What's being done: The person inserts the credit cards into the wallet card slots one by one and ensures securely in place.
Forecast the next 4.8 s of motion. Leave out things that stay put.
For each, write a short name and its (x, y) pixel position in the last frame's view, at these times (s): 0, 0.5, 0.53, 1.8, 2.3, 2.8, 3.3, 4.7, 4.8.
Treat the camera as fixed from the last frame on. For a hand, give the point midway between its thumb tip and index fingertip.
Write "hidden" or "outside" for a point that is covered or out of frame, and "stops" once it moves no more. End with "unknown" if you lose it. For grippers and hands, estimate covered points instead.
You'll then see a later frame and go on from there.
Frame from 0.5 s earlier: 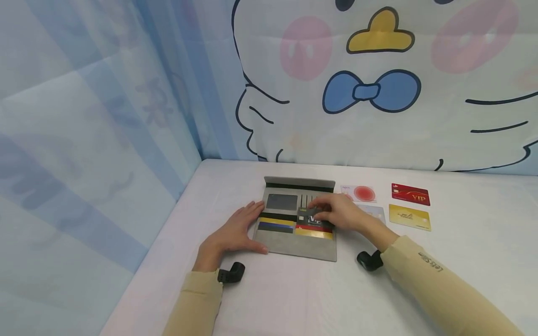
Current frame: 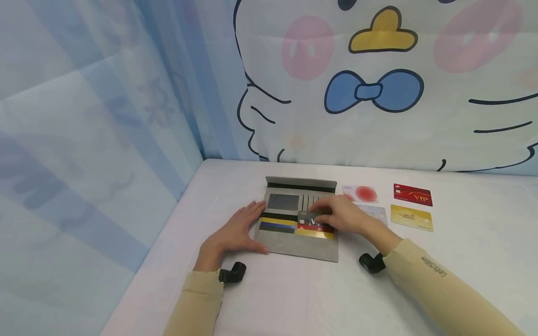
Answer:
right hand: (312, 215) (315, 216) (315, 216) (314, 220) (315, 222) (315, 223) (315, 221) (341, 207) (343, 207)

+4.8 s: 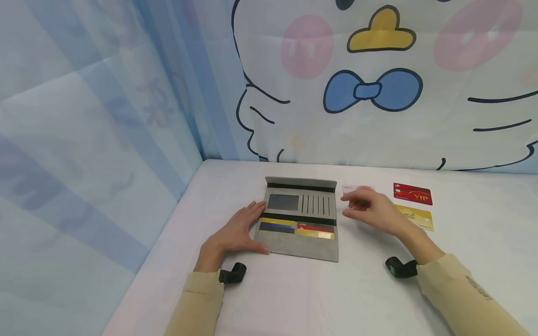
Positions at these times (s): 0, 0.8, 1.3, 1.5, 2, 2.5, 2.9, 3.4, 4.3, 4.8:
silver-white card: (370, 212) (370, 212) (367, 214) (368, 214) (367, 215) (366, 215) (363, 214) (359, 213) (349, 206) (330, 203)
right hand: (343, 207) (366, 210) (373, 213) (374, 214) (374, 215) (373, 213) (370, 212) (365, 209) (356, 202) (338, 201)

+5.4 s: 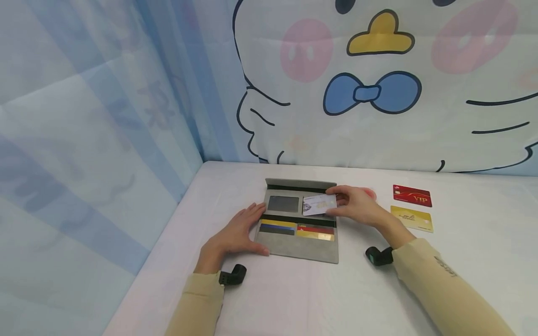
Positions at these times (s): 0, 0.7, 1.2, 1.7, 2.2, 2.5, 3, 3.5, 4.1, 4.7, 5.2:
silver-white card: (320, 204) (316, 204) (310, 204) (308, 205) (297, 204) (295, 204) stops
right hand: (327, 203) (322, 202) (319, 204) (321, 205) (312, 204) (308, 204) (307, 205) (308, 204) (322, 203) (339, 199) (355, 195)

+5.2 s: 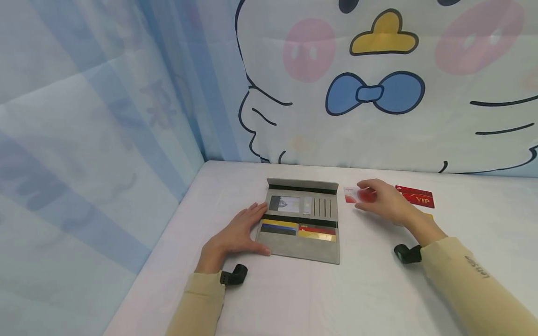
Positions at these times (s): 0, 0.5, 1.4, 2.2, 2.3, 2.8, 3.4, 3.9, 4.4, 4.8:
white card with red circle: (361, 195) (361, 195) (358, 196) (355, 195) (356, 194) (354, 196) (333, 205) stops
right hand: (357, 195) (363, 195) (363, 198) (360, 196) (360, 194) (359, 195) (337, 204) stops

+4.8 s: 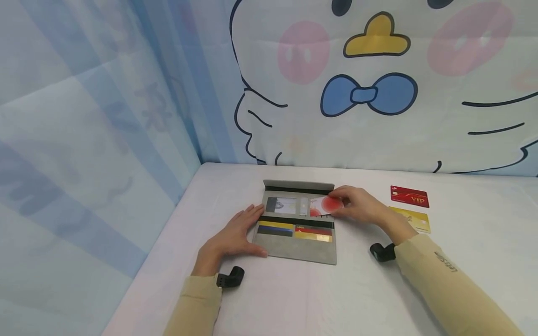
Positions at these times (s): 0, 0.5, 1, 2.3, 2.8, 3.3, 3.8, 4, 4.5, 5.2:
white card with red circle: (326, 206) (319, 206) (319, 206) (312, 206) stops
right hand: (330, 205) (322, 207) (329, 207) (313, 207) (313, 208) (325, 205) (346, 203) (355, 205) (375, 208) (404, 217)

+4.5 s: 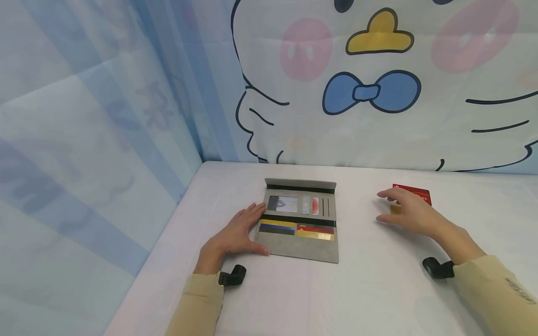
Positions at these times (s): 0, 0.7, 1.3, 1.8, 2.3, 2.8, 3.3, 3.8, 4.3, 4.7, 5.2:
gold card: (396, 209) (396, 209) (415, 221) (413, 220) (410, 222) (395, 215) (362, 209) (334, 207) (326, 206) (323, 206) (321, 205)
right hand: (377, 207) (406, 216) (412, 219) (412, 218) (408, 216) (393, 210) (363, 205) (339, 203) (332, 203) (329, 203) (327, 202)

